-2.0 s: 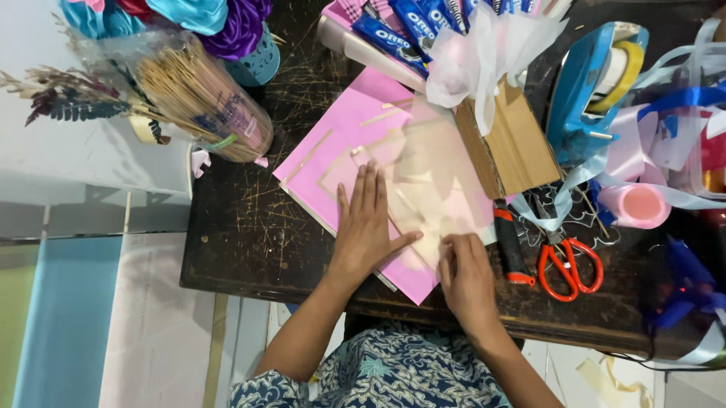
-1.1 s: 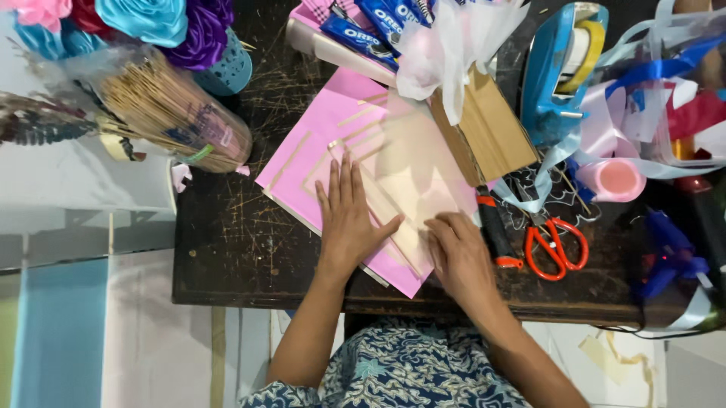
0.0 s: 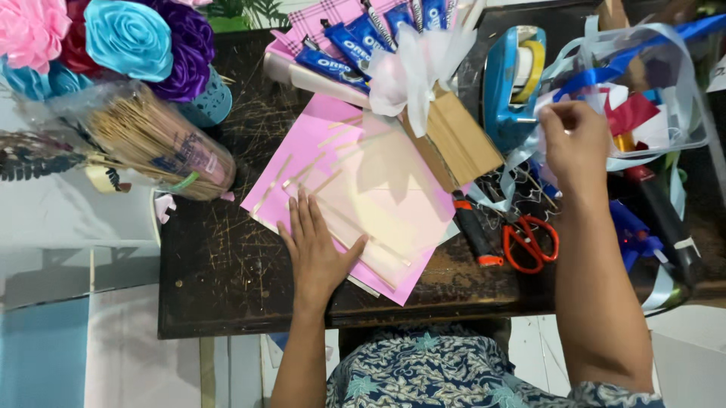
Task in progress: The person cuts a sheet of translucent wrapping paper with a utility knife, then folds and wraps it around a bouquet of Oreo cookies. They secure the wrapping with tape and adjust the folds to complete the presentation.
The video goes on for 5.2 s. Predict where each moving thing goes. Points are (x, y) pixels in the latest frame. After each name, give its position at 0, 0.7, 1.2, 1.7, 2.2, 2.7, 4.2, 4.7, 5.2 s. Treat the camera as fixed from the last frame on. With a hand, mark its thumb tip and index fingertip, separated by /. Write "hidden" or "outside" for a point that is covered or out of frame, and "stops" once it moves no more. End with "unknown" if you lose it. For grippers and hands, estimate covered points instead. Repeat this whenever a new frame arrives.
left hand: (366, 242)/(310, 201) (366, 241)/(309, 200) (366, 244)/(308, 201) (366, 242)/(309, 199) (365, 241)/(309, 199) (367, 246)/(311, 202) (373, 255)/(315, 203) (357, 229)/(313, 201) (354, 225)/(308, 197)
right hand: (545, 116)/(545, 116) (556, 138)/(555, 141) (379, 255)/(379, 249) (384, 256)/(380, 241) (383, 257)/(380, 240) (404, 223)/(401, 220) (370, 240)/(385, 230) (376, 244)/(389, 234) (377, 241)/(395, 240)

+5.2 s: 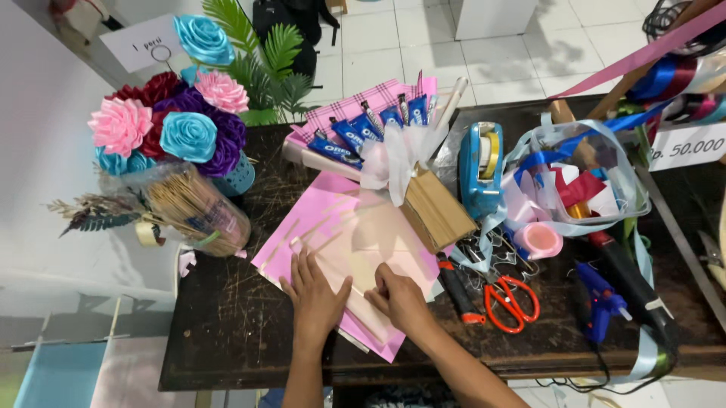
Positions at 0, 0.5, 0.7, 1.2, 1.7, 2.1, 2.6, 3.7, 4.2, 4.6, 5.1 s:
translucent cream wrapping sheet with gold border: (349, 274) (351, 274) (349, 274) (349, 274) (350, 274) (345, 276) (344, 272) (312, 263) (321, 243) (337, 248) (348, 256)
Oreo bouquet with cardboard base: (395, 161) (395, 161) (395, 161) (395, 161) (395, 161) (395, 161) (395, 161) (375, 184) (368, 194) stops
left hand: (351, 283)/(311, 257) (351, 282)/(312, 256) (350, 283)/(313, 257) (351, 282)/(311, 256) (352, 282)/(312, 256) (329, 264)/(287, 246) (366, 301)/(312, 266) (345, 294)/(303, 269) (362, 269)/(318, 243) (352, 265)/(347, 256) (314, 237)/(318, 237)
right hand: (370, 299)/(386, 297) (369, 299)/(384, 295) (368, 299)/(383, 295) (369, 299)/(384, 295) (370, 299)/(386, 296) (370, 300)/(386, 295) (369, 301)/(387, 296) (392, 265)/(416, 246) (372, 300)/(360, 257) (364, 266)/(365, 247) (385, 277)/(387, 267)

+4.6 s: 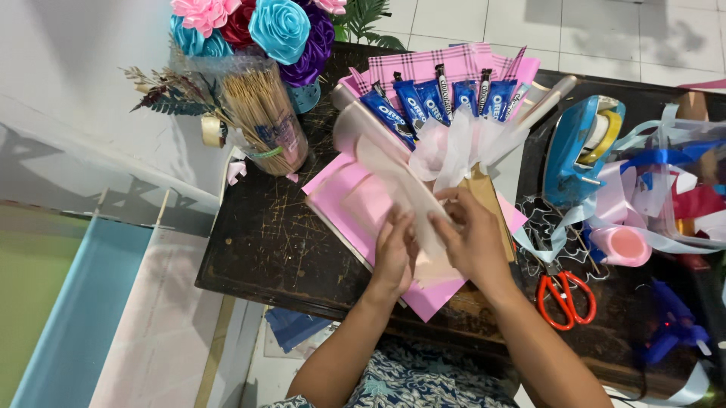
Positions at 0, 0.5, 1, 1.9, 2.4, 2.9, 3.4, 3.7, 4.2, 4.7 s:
translucent cream wrapping sheet with gold border: (403, 198) (410, 208) (400, 187) (401, 175) (390, 189) (393, 193) (387, 185) (390, 187) (388, 182) (384, 181)
left hand: (412, 220)/(407, 208) (378, 179)/(380, 181) (421, 205)/(415, 198) (430, 191)/(417, 187) (435, 192)/(423, 200) (446, 183)/(433, 186) (448, 186)/(433, 188) (452, 191)/(439, 194) (455, 187)/(438, 191) (442, 194)/(437, 194)
right hand: (430, 225)/(436, 205) (446, 241)/(449, 231) (439, 222)/(445, 212) (456, 189)/(454, 183) (454, 183)/(457, 181) (449, 184)/(452, 179) (453, 186)/(450, 178) (462, 188)/(455, 179) (451, 191)/(448, 177) (435, 193)/(430, 180)

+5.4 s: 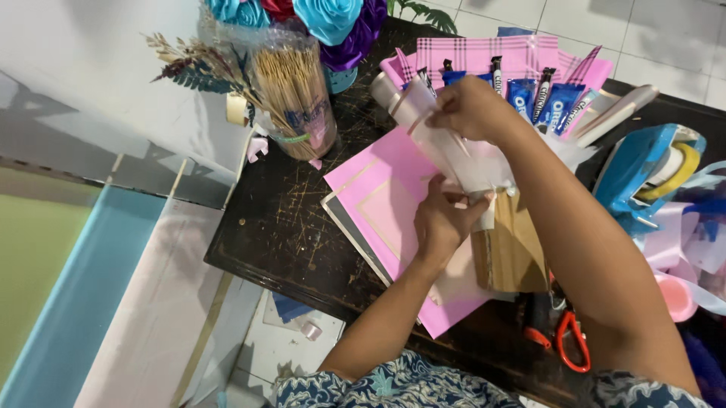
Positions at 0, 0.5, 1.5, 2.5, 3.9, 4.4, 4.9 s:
translucent cream wrapping sheet with gold border: (442, 142) (438, 141) (440, 143) (453, 212) (523, 266) (511, 266) (519, 264)
left hand: (486, 203)/(447, 186) (495, 203)/(471, 207) (489, 195)/(479, 188) (494, 281)/(488, 265) (501, 319)/(496, 313) (503, 342)/(502, 331) (504, 335)/(503, 331)
right hand: (430, 132)/(434, 120) (510, 220)/(516, 236) (497, 197)/(502, 196) (511, 270)/(519, 263) (510, 326)/(511, 328) (506, 343)/(508, 339) (507, 342)/(508, 336)

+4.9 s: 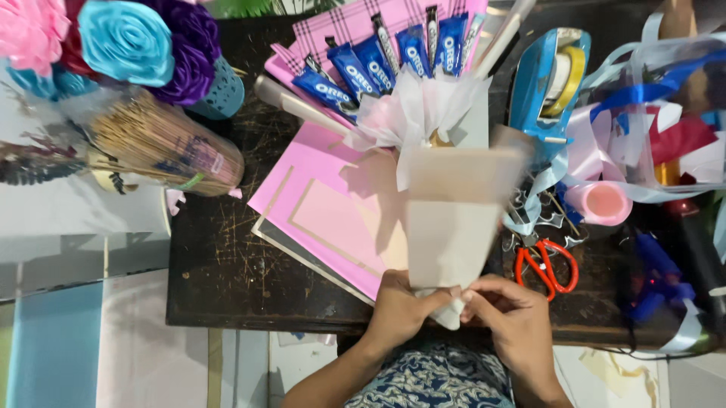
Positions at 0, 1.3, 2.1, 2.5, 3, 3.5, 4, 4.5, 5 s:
translucent cream wrapping sheet with gold border: (454, 221) (443, 226) (458, 235) (458, 248) (470, 261) (361, 198) (373, 145) (423, 9) (510, 34)
left hand: (457, 297)/(456, 292) (464, 303)/(462, 291) (463, 318)/(459, 299) (453, 327)/(450, 309) (443, 344)/(437, 334) (418, 286)/(396, 300) (425, 247)/(421, 243) (464, 168)/(461, 154) (481, 196)/(484, 174)
right hand: (466, 300)/(466, 293) (468, 302)/(473, 306) (476, 315)/(466, 288) (465, 286)/(459, 260) (556, 188)/(535, 202) (562, 127)/(557, 133) (583, 158)/(584, 168) (521, 215)/(516, 208) (500, 211)/(501, 204)

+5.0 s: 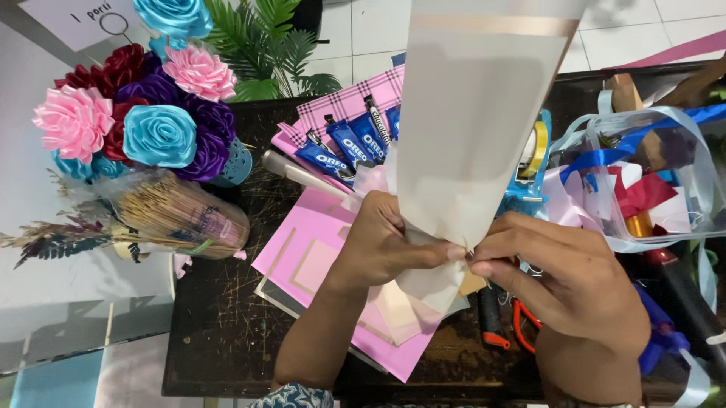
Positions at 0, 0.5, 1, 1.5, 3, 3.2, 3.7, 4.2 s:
translucent cream wrapping sheet with gold border: (471, 130) (462, 128) (500, 112) (460, 115) (348, 97) (356, 92) (392, 96) (357, 156)
left hand: (462, 262)/(463, 241) (465, 256)/(468, 230) (458, 278)/(459, 253) (463, 234)/(467, 217) (442, 201)/(410, 237) (445, 197)/(438, 191) (433, 194)/(411, 174) (347, 162)/(338, 142)
right hand: (479, 275)/(480, 268) (469, 262)/(486, 259) (477, 262)/(500, 260) (492, 243)/(491, 248) (450, 201)/(454, 190) (454, 190)/(459, 190) (438, 198)/(444, 200) (447, 221)/(446, 219)

